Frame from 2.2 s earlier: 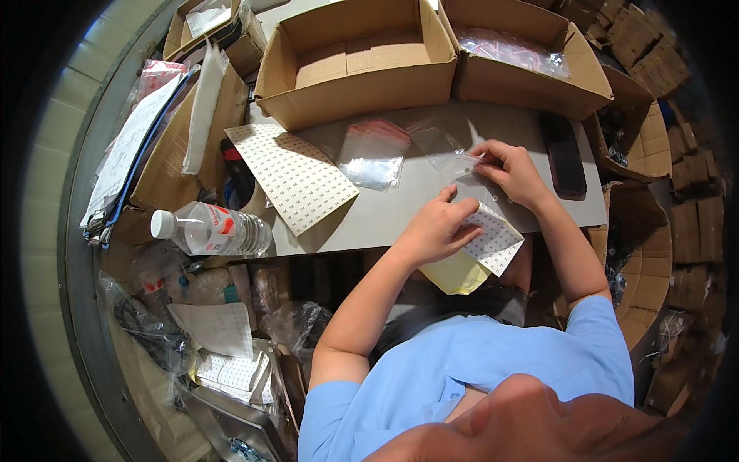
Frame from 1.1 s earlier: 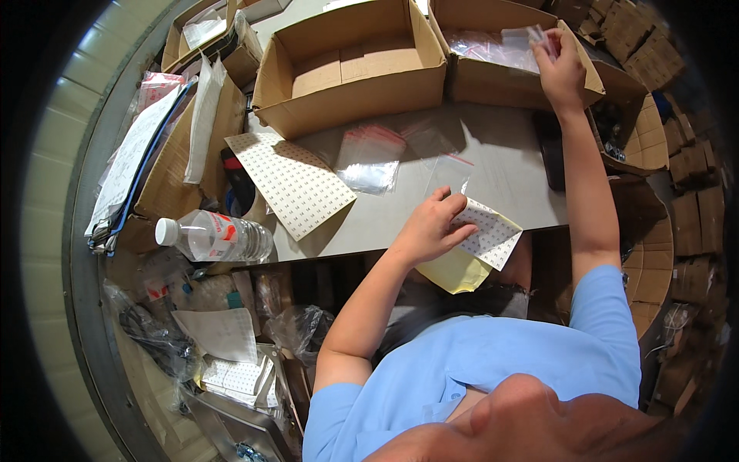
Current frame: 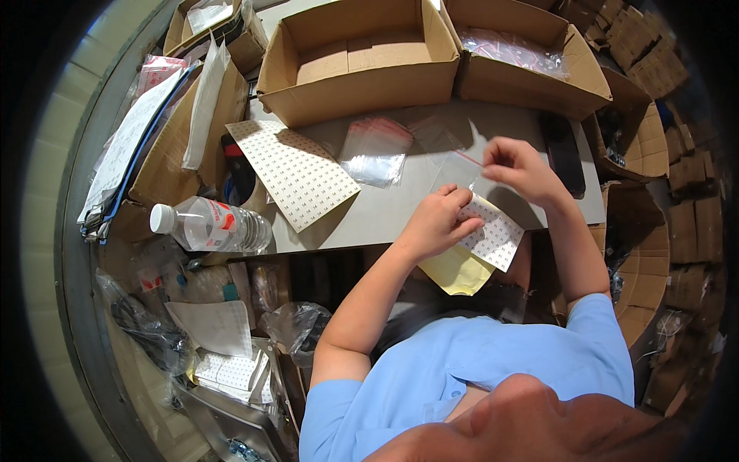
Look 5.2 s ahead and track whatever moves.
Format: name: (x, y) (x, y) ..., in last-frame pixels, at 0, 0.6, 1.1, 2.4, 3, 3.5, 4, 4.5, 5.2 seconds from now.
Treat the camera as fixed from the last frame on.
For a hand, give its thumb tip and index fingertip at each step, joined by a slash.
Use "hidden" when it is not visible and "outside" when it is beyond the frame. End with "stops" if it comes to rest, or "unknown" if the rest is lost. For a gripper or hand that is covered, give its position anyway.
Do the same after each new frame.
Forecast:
white sticker sheet with yellow backing: (473, 246) (474, 250) (472, 249) (474, 258) (474, 254) (473, 253) (472, 255) (470, 257) (493, 234)
small clear zip bag: (456, 173) (456, 173) (456, 173) (476, 177) (490, 139) hidden hidden hidden hidden
small clear zip bag: (432, 133) (432, 130) (447, 162) (459, 166) (488, 135) hidden hidden hidden hidden
stack of clear zip bags with red strips: (375, 151) (375, 151) (375, 151) (375, 151) (375, 151) (375, 151) (370, 153) (381, 151) (398, 154)
left hand: (478, 223)/(462, 207) (482, 230)/(469, 214) (483, 229)/(471, 215) (482, 243)/(470, 229) (480, 238)/(472, 225) (480, 234)/(469, 223) (481, 242)/(474, 225) (477, 242)/(469, 227) (494, 214)/(486, 200)
right hand: (487, 175)/(487, 169) (451, 136)/(449, 118) (462, 169)/(467, 125) (453, 150)/(458, 140) (493, 134)/(495, 130) (443, 143)/(424, 118) (383, 187)/(389, 161) (430, 198)/(417, 159) (497, 193)/(500, 187)

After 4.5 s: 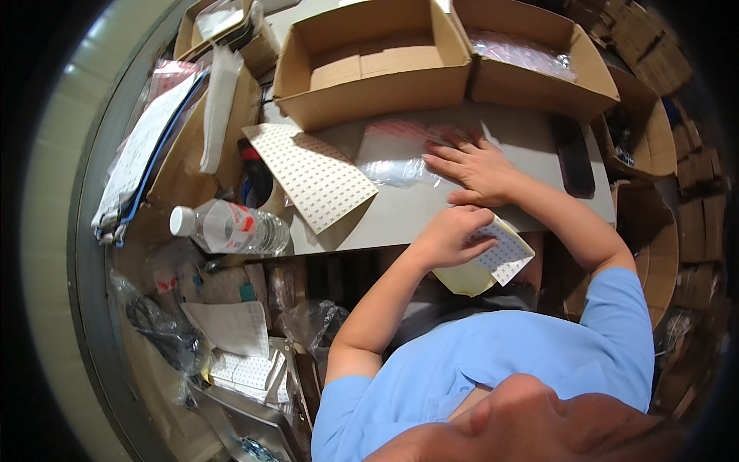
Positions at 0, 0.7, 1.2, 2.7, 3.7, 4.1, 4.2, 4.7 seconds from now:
white sticker sheet with yellow backing: (485, 258) (507, 235) (502, 237) (506, 228) (504, 230) (503, 231) (500, 228) (491, 257)
left hand: (492, 243)/(484, 229) (509, 215)/(501, 202) (505, 227)/(498, 215) (505, 212)/(505, 196) (493, 206)/(498, 192) (502, 204)/(497, 197) (502, 203)/(498, 196) (504, 237)/(509, 225)
right hand: (446, 200)/(433, 161) (512, 195)/(514, 189) (523, 187)/(528, 186) (533, 223)/(535, 201) (545, 213)/(547, 203) (550, 216)/(553, 211) (556, 215)/(560, 209) (514, 181)/(510, 164)

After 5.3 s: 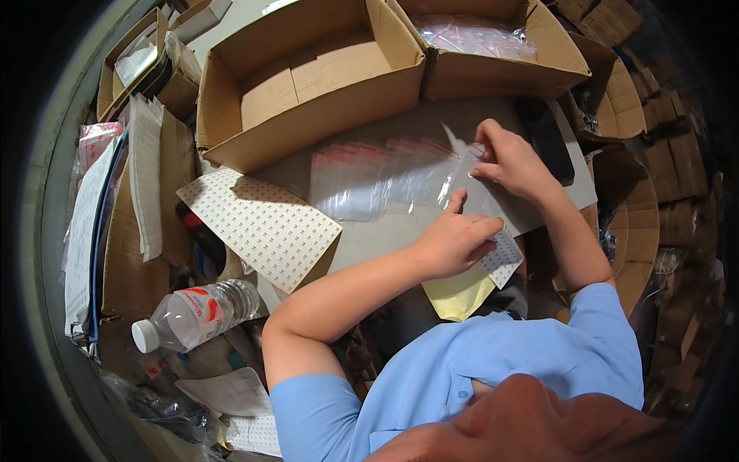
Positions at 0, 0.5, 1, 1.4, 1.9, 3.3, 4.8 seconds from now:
white sticker sheet with yellow backing: (476, 273) (474, 273) (476, 274) (476, 271) (475, 271) (474, 266) (483, 233)
small clear zip bag: (463, 171) (479, 170) (484, 158) (475, 155) (467, 168) (477, 168) hidden
left hand: (488, 248)/(494, 231) (489, 251)/(496, 235) (490, 252)/(496, 233) (489, 249)/(496, 231) (488, 248)/(494, 230) (487, 241)/(489, 224) (482, 199)/(468, 194)
right hand: (478, 171)/(483, 144) (485, 180)/(486, 148) (482, 150)/(483, 121) (486, 155)/(482, 110) (478, 169)/(470, 126) (489, 171)/(496, 162) (512, 189)/(517, 179)

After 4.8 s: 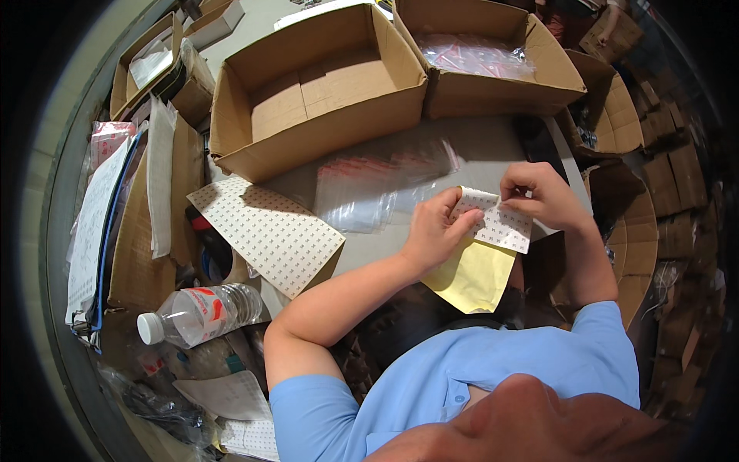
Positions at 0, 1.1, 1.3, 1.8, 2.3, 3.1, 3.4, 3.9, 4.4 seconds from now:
white sticker sheet with yellow backing: (480, 246) (469, 276) (467, 279) (467, 281) (468, 281) (469, 282) (468, 281) (482, 244) (479, 245)
small clear zip bag: hidden (482, 203) (482, 203) (482, 203) (482, 215) (485, 210) (478, 216) (510, 62) hidden
small clear zip bag: hidden (462, 178) (461, 185) (460, 193) (462, 200) (468, 197) (468, 206) (507, 61) hidden
left hand: (479, 213)/(467, 209) (487, 249)/(483, 234) (485, 256)/(485, 242) (485, 260)/(488, 245) (485, 257)/(489, 242) (482, 258)/(487, 243) (483, 257)/(488, 241) (480, 217)/(467, 206) (479, 221)/(465, 206)
right hand: (509, 204)/(513, 194) (480, 186)/(482, 157) (473, 181)/(469, 164) (478, 193)/(483, 165) (482, 206)/(485, 187) (486, 200)/(491, 189) (482, 209)/(488, 196) (512, 71)/(516, 57) (485, 202)/(490, 192)

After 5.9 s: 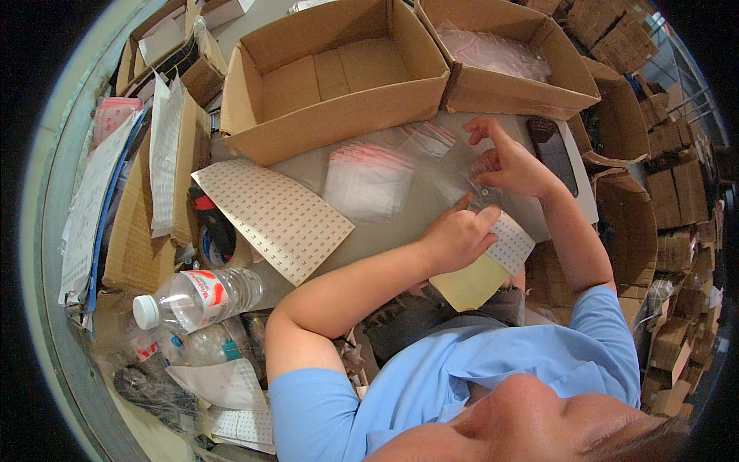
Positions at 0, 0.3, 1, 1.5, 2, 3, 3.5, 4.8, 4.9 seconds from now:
white sticker sheet with yellow backing: (483, 261) (486, 262) (485, 264) (484, 268) (483, 268) (487, 275) (486, 276) (490, 260) (490, 261)
small clear zip bag: (468, 185) (478, 172) (470, 171) (460, 188) (458, 188) (496, 138) hidden hidden hidden
small clear zip bag: hidden hidden (471, 159) (488, 133) (493, 135) (495, 133) hidden hidden hidden
small clear zip bag: (427, 142) (427, 142) (427, 142) (427, 142) (427, 142) (427, 142) (425, 140) (477, 159) (477, 160)
left hand: (494, 238)/(491, 221) (497, 240)/(494, 223) (495, 244)/(494, 230) (494, 248)/(494, 235) (496, 247)/(494, 233) (500, 261)/(500, 250) (498, 260)/(501, 244) (497, 242)/(493, 227) (497, 243)/(492, 227)
right hand: (480, 179)/(471, 128) (475, 160)/(478, 123) (484, 181)/(490, 150) (491, 181)/(495, 172) (494, 156)/(501, 132) (503, 152)/(496, 140) (441, 155)/(424, 125) (486, 177)/(487, 158) (485, 173)/(488, 162)

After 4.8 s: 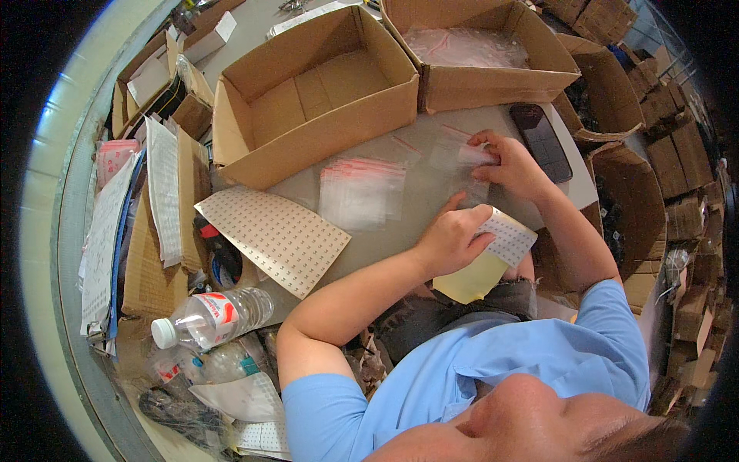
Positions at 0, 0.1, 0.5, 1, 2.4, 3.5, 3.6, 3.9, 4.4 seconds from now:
white sticker sheet with yellow backing: (486, 255) (486, 255) (487, 253) (486, 254) (487, 253) (479, 243) stops
small clear zip bag: (462, 157) (462, 158) (452, 167) (455, 168) (444, 173) stops
left hand: (492, 236)/(485, 222) (491, 237)/(485, 222) (490, 233)/(482, 220) (492, 234)/(482, 223) (486, 232)/(475, 218) (480, 215)/(474, 202) stops
right hand: (473, 173)/(472, 154) (471, 169)/(474, 158) (466, 161)/(475, 152) (466, 161)/(476, 154) (496, 202)/(499, 194) (509, 216)/(509, 205) (510, 216)/(510, 205) (511, 207)/(512, 196) (521, 210)/(522, 202)

